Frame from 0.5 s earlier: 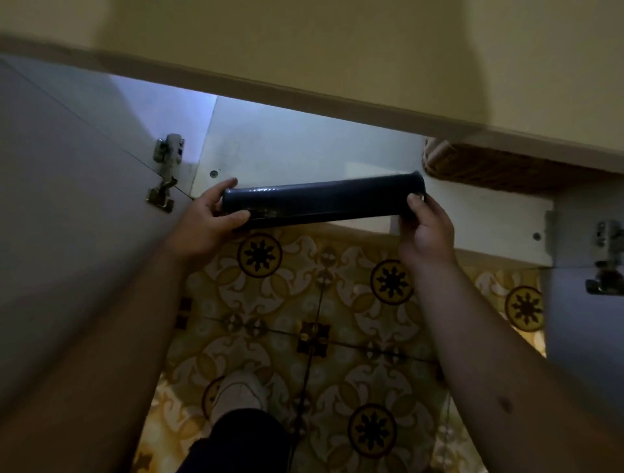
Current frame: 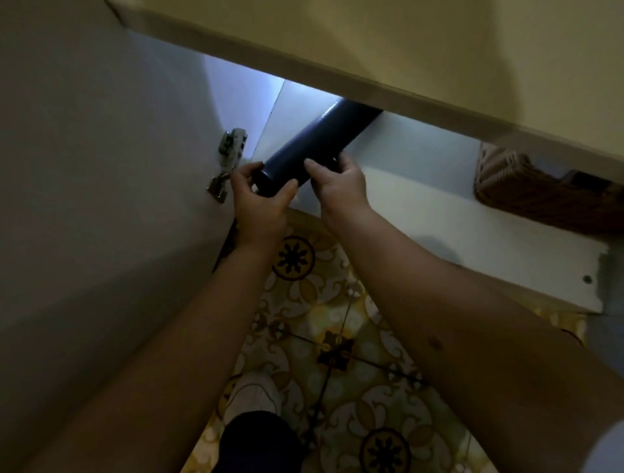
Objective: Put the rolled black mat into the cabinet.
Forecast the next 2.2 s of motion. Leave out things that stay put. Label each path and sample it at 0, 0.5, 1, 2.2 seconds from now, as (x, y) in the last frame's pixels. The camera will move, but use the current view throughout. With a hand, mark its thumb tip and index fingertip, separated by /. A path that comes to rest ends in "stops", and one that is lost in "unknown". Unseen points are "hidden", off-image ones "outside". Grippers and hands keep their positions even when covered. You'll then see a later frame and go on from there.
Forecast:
rolled black mat: (320, 142) (315, 135) (284, 120) (304, 126)
left hand: (294, 186)/(265, 164) (286, 198)/(262, 170) (292, 202)/(263, 181) (283, 180)/(267, 163)
right hand: (307, 164)/(322, 149) (302, 171)/(312, 153) (283, 155)/(294, 132) (319, 163)/(329, 142)

